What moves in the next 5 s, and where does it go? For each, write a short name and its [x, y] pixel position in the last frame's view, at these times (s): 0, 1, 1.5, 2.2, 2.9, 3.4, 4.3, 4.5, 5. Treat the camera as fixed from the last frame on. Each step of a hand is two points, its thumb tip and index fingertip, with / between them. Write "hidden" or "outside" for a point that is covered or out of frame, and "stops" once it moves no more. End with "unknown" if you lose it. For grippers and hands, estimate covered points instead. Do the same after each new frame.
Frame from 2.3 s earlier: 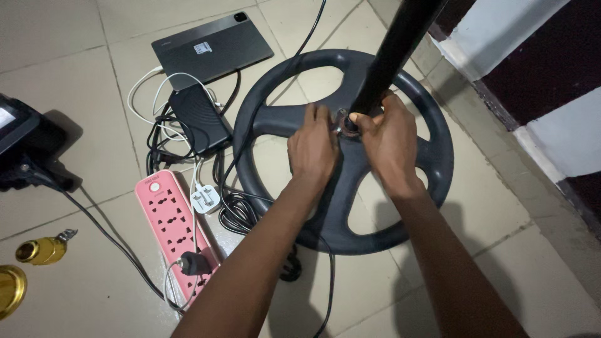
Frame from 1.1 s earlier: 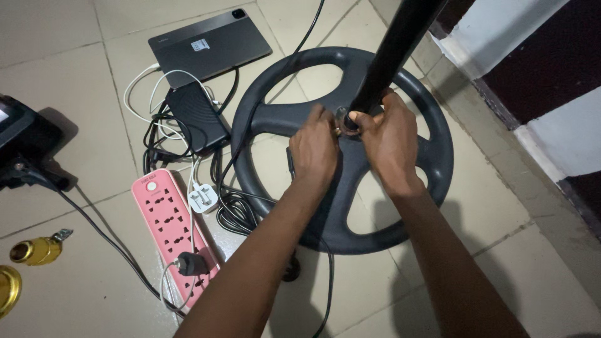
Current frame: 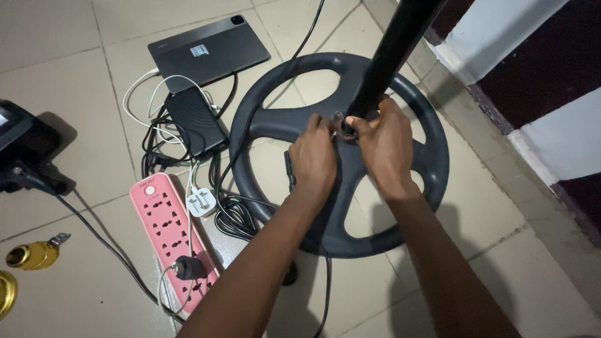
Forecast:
small silver screw: [334, 134] [323, 144] [317, 150] stops
small silver screw: hidden hidden hidden hidden hidden hidden outside outside [129, 236]
left hand: [324, 135]/[328, 130] [286, 162]/[282, 142] [101, 237]/[86, 209] [16, 320]/[9, 308] [9, 317]/[14, 308] [12, 318]/[18, 308] outside outside/[11, 296] [104, 231]/[141, 228]
right hand: [348, 120]/[364, 110] [315, 161]/[328, 152] [129, 227]/[144, 204] [26, 280]/[20, 273] [19, 275]/[18, 277] [11, 274]/[23, 270] outside outside [144, 236]/[138, 213]

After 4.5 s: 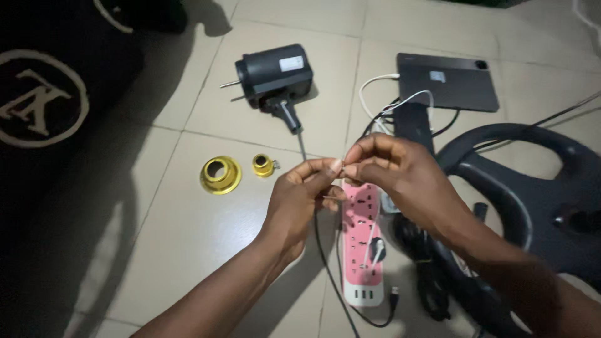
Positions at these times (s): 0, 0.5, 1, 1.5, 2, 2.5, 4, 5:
small silver screw: [342, 169] [529, 184] outside outside outside outside outside outside
left hand: [335, 164]/[342, 169] [511, 170]/[520, 183] outside outside outside [579, 225]/[574, 223] outside outside
right hand: [353, 169]/[348, 166] [572, 192]/[558, 173] outside outside outside outside outside outside

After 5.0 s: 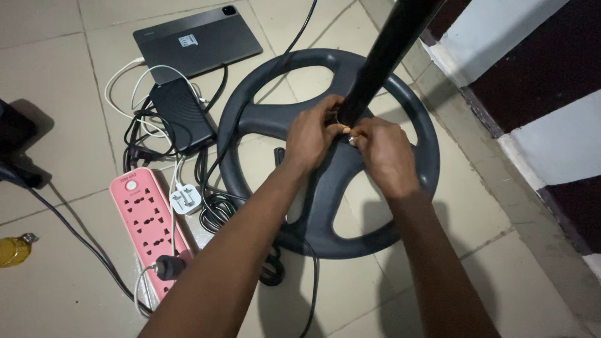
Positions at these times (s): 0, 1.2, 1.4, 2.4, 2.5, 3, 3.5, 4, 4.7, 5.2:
left hand: [347, 128]/[342, 100] [347, 128]/[342, 105] [346, 128]/[342, 105] [346, 127]/[343, 103] [347, 126]/[343, 101] [357, 115]/[347, 105] [351, 119]/[341, 102] [330, 137]/[329, 124] [331, 133]/[321, 131] [356, 120]/[345, 88]
right hand: [356, 136]/[354, 137] [348, 134]/[358, 134] [353, 136]/[353, 140] [355, 134]/[358, 136] [352, 133]/[356, 135] [350, 136]/[356, 136] [347, 137]/[355, 141] [344, 119]/[362, 106] [347, 129]/[363, 111] [352, 140]/[358, 137]

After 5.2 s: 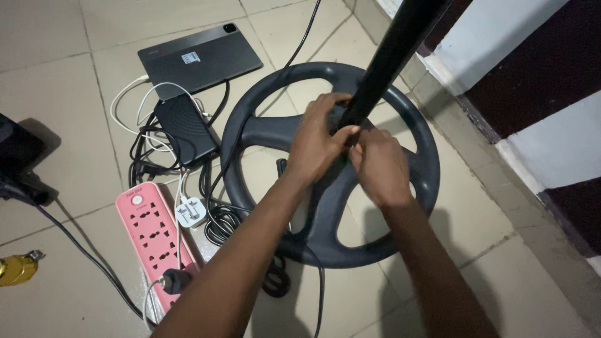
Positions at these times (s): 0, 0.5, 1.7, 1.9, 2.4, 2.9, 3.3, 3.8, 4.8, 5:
left hand: [357, 131]/[346, 100] [375, 118]/[356, 88] [377, 120]/[358, 93] [376, 119]/[361, 91] [379, 120]/[362, 93] [378, 121]/[358, 91] [377, 121]/[361, 96] [381, 116]/[362, 88] [377, 119]/[359, 90] [375, 121]/[356, 92]

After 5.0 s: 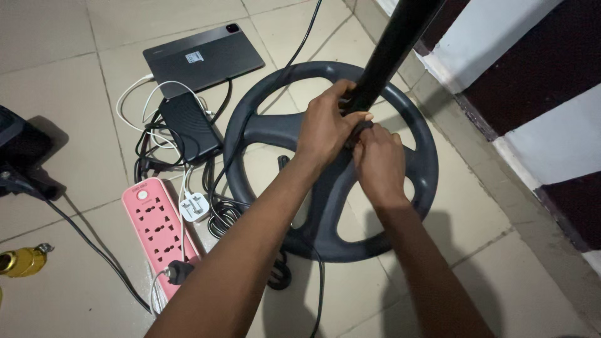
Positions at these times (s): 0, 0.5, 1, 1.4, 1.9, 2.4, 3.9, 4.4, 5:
small silver screw: hidden [352, 144] [347, 151] [343, 156] stops
left hand: [371, 118]/[353, 90] [369, 120]/[354, 95] [309, 140]/[305, 124] [226, 171]/[222, 156] [3, 291]/[3, 264] outside outside outside outside
right hand: [358, 143]/[359, 141] [361, 143]/[366, 146] [320, 145]/[324, 140] [231, 159]/[242, 149] [40, 260]/[52, 239] [4, 289]/[8, 278] outside outside outside

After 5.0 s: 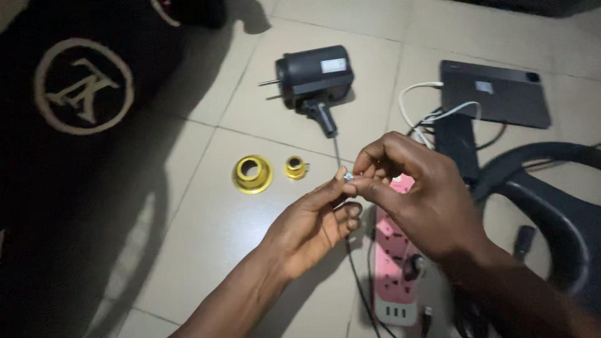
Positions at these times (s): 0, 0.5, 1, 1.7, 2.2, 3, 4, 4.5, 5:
small silver screw: [348, 177] [520, 210] outside outside outside outside outside outside outside
left hand: [341, 181]/[352, 181] [494, 208]/[516, 219] outside outside outside outside outside outside outside
right hand: [351, 185]/[359, 177] [535, 220]/[533, 210] outside outside outside outside outside outside outside

